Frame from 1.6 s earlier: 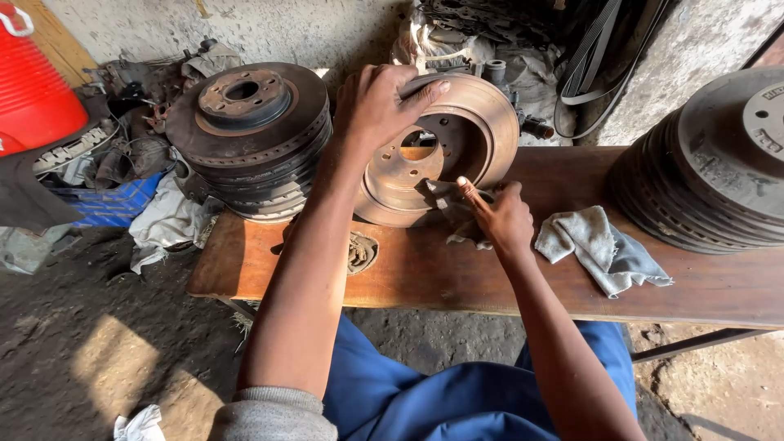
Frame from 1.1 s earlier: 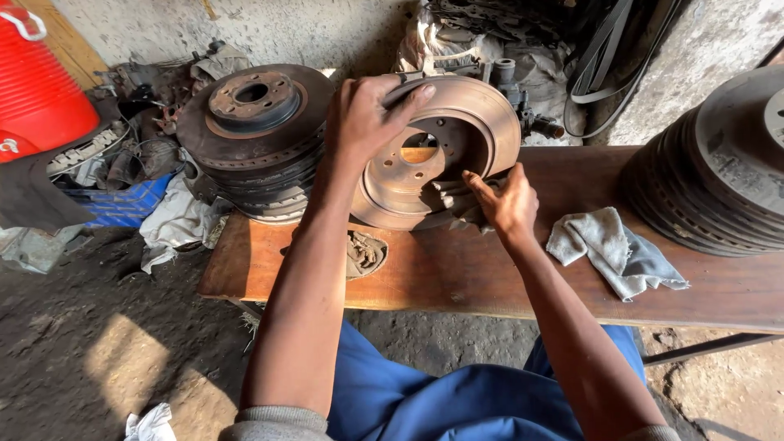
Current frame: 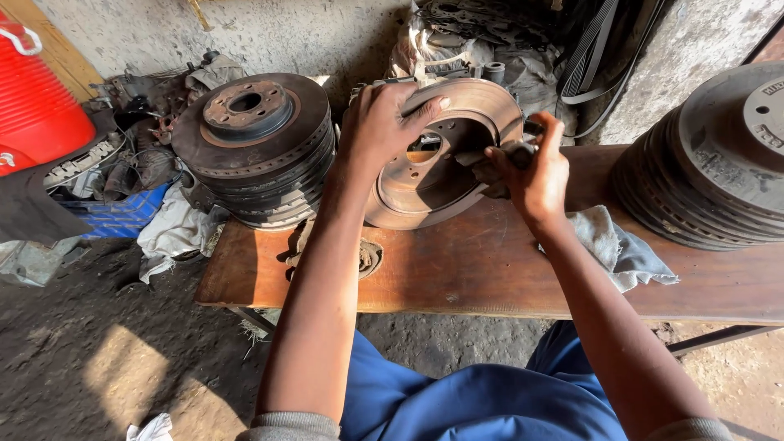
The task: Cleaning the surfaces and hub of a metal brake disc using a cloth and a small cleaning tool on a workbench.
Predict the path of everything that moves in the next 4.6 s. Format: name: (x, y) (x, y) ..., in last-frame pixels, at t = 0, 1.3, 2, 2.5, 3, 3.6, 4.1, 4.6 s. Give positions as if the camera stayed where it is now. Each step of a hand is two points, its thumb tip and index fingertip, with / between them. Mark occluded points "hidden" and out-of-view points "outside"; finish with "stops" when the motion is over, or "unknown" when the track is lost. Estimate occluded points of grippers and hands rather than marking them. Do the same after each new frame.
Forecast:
small dirty cleaning cloth: (492, 168) (478, 176) (466, 186) (489, 162) (475, 174) (432, 196) (427, 216) (465, 165)
left hand: (440, 107)/(418, 87) (447, 97)/(411, 116) (447, 96)/(426, 88) (437, 97)/(412, 77) (440, 98)/(413, 84) (437, 96)/(409, 93) (432, 94)/(401, 101) (426, 96)/(393, 113)
right hand: (488, 151)/(536, 122) (471, 200)/(459, 186) (457, 210)/(449, 196) (471, 186)/(461, 180) (463, 200)/(457, 187) (429, 218)/(420, 204) (444, 216)/(438, 207) (470, 193)/(462, 186)

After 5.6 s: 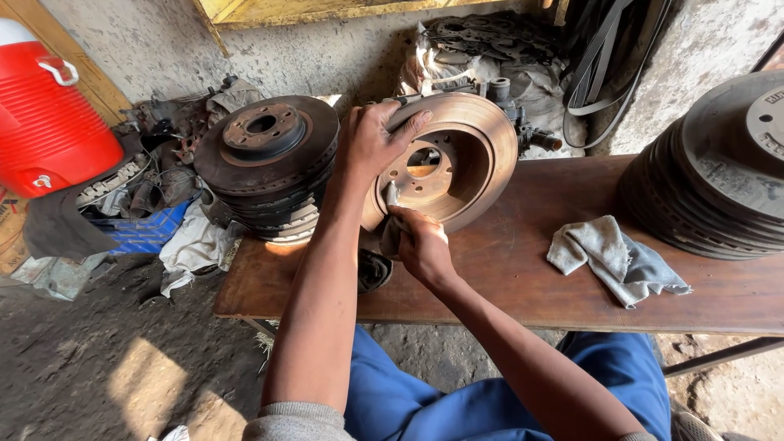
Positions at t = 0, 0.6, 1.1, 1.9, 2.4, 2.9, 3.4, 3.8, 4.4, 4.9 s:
rusty metal brake disc: (435, 165) (433, 166) (432, 165) (434, 164) (437, 167) (438, 163) (437, 185) (439, 193) (446, 208) (451, 231)
small dirty cleaning cloth: (393, 218) (460, 188) (411, 208) (459, 229) (479, 198) (481, 198) (492, 201) (497, 202) (504, 204) (507, 218)
left hand: (424, 118)/(395, 136) (418, 116)/(391, 136) (418, 118)/(389, 138) (415, 116)/(387, 134) (419, 115)/(392, 133) (420, 112)/(394, 128) (398, 132)/(382, 148) (393, 136)/(377, 155) (393, 154)/(384, 174) (406, 186)/(388, 193)
right hand: (405, 236)/(392, 212) (462, 217)/(455, 208) (408, 226)/(401, 214) (432, 216)/(444, 219) (469, 197)/(497, 206) (473, 195)/(498, 204) (482, 204)/(511, 213) (485, 209)/(513, 218) (492, 207)/(519, 215) (495, 225)/(523, 235)

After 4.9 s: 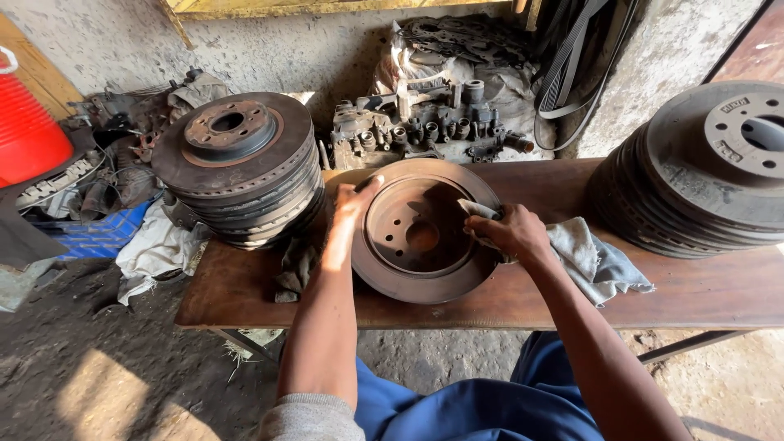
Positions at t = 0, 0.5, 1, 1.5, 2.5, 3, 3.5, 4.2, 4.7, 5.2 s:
small dirty cleaning cloth: (480, 216) (485, 163) (429, 200) (428, 197) (401, 207) (419, 199) (402, 206) (416, 203) (417, 201) (400, 207)
right hand: (468, 223)/(496, 233) (494, 151)/(503, 157) (445, 211)/(442, 197) (425, 221)/(430, 219) (399, 216)/(390, 218) (417, 208)/(419, 210) (390, 232)/(384, 222) (419, 213)/(416, 207) (401, 223)/(402, 213) (389, 240)/(383, 224)

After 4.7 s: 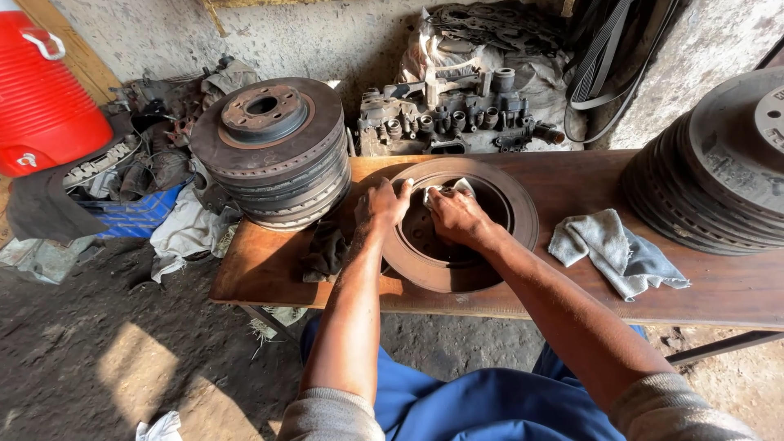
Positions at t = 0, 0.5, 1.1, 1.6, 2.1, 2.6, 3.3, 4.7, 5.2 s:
small dirty cleaning cloth: (448, 191) (431, 197) (439, 199) (433, 197) (416, 216) (447, 215) (429, 209) (430, 221) (462, 229)
right hand: (432, 213)/(433, 203) (419, 230)/(413, 214) (444, 207)/(452, 202) (416, 219)/(420, 203) (407, 225)/(419, 241) (440, 194)/(452, 180) (422, 221)/(416, 218) (411, 236)/(407, 223) (416, 223)/(418, 215)

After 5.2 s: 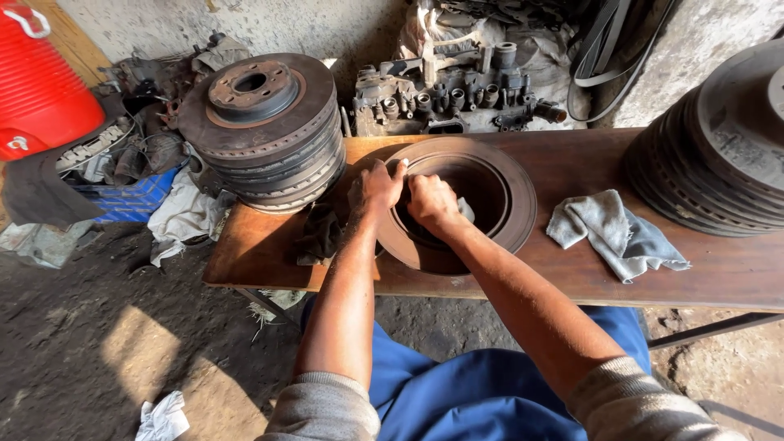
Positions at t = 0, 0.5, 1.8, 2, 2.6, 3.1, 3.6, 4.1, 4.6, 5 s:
small dirty cleaning cloth: (461, 209) (435, 226) (428, 196) (429, 194) (444, 198) (454, 201) (458, 176) (424, 182) (432, 184) (453, 181)
right hand: (413, 203)/(416, 196) (409, 221)/(403, 218) (424, 206)/(395, 200) (428, 194)/(404, 196) (449, 186)/(449, 185) (442, 212)/(460, 197) (443, 203)/(455, 192) (422, 213)/(406, 192) (437, 201)/(436, 181) (436, 209)/(458, 209)

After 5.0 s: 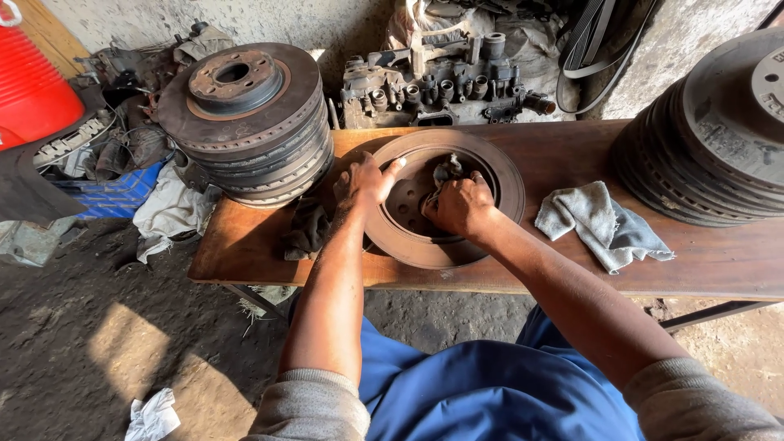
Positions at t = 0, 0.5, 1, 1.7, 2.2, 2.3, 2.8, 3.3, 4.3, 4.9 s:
small dirty cleaning cloth: (446, 174) (461, 175) (432, 168) (422, 176) (405, 186) (404, 185) (414, 170) (436, 161) (443, 169) (396, 188)
left hand: (402, 161)/(369, 154) (402, 159)/(366, 153) (389, 178)/(366, 194) (405, 165)/(369, 147) (403, 169)/(374, 143) (403, 170)/(373, 143) (402, 168)/(374, 143) (402, 168)/(370, 145) (386, 173)/(358, 167) (393, 172)/(364, 152)
right hand: (430, 203)/(451, 203) (446, 207)/(460, 211) (435, 197)/(434, 174) (422, 206)/(400, 187) (413, 208)/(392, 203) (410, 206)/(391, 202) (428, 181)/(425, 177) (448, 177)/(444, 173) (453, 174)/(455, 164) (416, 199)/(416, 200)

